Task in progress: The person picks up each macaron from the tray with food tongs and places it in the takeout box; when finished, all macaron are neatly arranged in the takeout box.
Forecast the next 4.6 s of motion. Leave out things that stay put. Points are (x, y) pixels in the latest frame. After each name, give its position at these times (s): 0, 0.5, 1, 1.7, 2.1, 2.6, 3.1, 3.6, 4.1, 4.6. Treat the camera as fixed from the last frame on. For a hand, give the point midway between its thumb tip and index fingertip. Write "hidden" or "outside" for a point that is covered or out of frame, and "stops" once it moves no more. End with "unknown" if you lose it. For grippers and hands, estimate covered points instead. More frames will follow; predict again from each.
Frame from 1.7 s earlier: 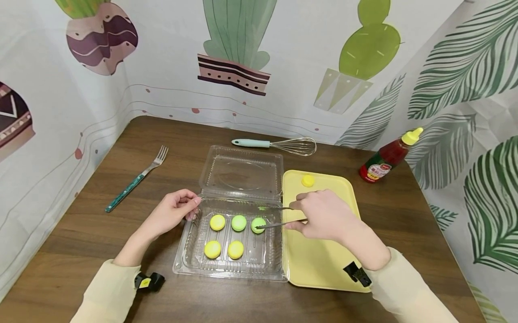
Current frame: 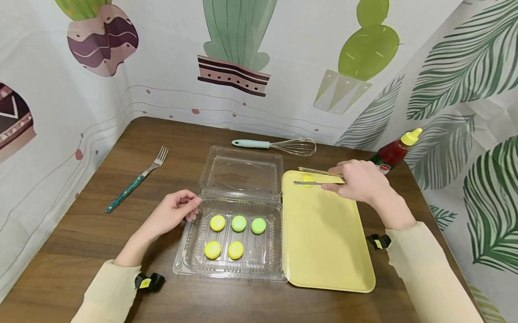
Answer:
metal food tongs: (325, 179) (327, 177) (329, 178) (330, 180) (330, 180) (330, 179) (330, 179) (330, 179) (325, 181) (317, 188)
yellow macaron: (308, 180) (308, 180) (308, 180) (308, 180) (307, 180) (307, 179) (307, 178) (306, 177) (300, 180) (291, 187)
right hand: (327, 181) (329, 179) (332, 180) (332, 183) (333, 182) (332, 182) (334, 182) (334, 182) (330, 185) (325, 193)

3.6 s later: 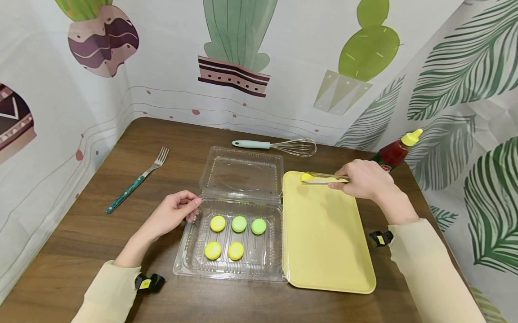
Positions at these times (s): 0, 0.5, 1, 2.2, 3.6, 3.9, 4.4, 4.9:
metal food tongs: (330, 179) (325, 182) (317, 188) (289, 222) (278, 246) stops
yellow macaron: (307, 178) (301, 181) (292, 188) (266, 225) (258, 252) stops
right hand: (334, 183) (330, 185) (325, 194) (303, 228) (293, 251) stops

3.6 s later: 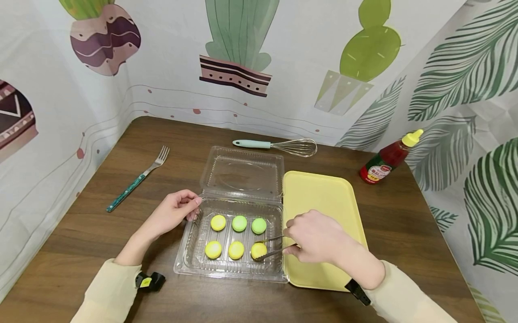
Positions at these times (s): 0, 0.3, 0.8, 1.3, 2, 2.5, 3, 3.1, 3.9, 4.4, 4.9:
metal food tongs: (278, 246) (278, 246) (278, 246) (279, 246) (280, 243) (290, 232) (312, 217) (315, 213) (362, 193) (377, 199) (383, 210)
right hand: (293, 250) (292, 252) (290, 252) (289, 251) (291, 248) (295, 236) (311, 223) (316, 218) (361, 200) (380, 204) (385, 213)

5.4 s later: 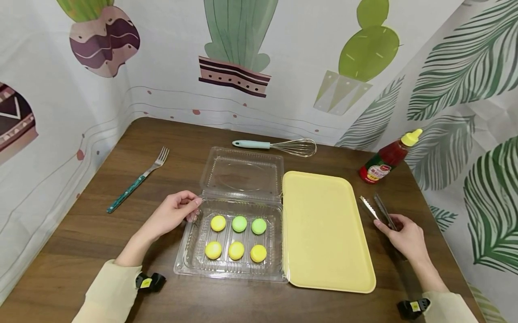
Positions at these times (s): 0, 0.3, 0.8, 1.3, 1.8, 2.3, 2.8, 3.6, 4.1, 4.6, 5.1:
metal food tongs: (384, 217) (382, 219) (382, 220) (382, 221) (380, 218) (384, 223) (393, 233) stops
left hand: (201, 205) (201, 205) (201, 205) (200, 205) (198, 201) (193, 189) (195, 168) (209, 162) (209, 165) (209, 163) (207, 152)
right hand: (385, 220) (383, 222) (383, 225) (383, 223) (379, 209) (349, 190) (316, 169) (284, 166) (281, 171) (282, 168) (286, 159)

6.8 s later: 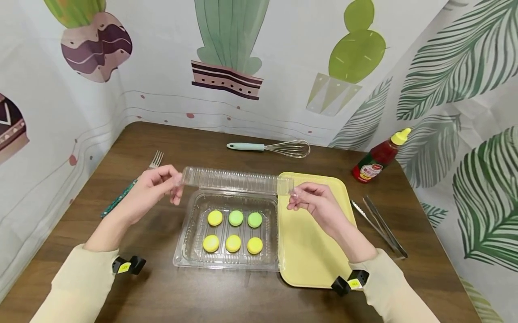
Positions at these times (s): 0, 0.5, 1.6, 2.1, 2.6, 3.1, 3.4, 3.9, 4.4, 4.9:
yellow macaron: (254, 245) (254, 245) (254, 245) (254, 245) (254, 245) (252, 245) (253, 243) (253, 238) (252, 233) hidden
clear plastic clamshell takeout box: (233, 219) (231, 226) (232, 230) (233, 230) (232, 230) (233, 230) (233, 227) (233, 221) (233, 217) hidden
left hand: (182, 183) (181, 218) (183, 234) (182, 237) (183, 245) (184, 245) (183, 241) (184, 243) (183, 251) unknown
right hand: (294, 192) (289, 224) (283, 239) (284, 243) (282, 250) (282, 250) (283, 247) (280, 253) (280, 258) unknown

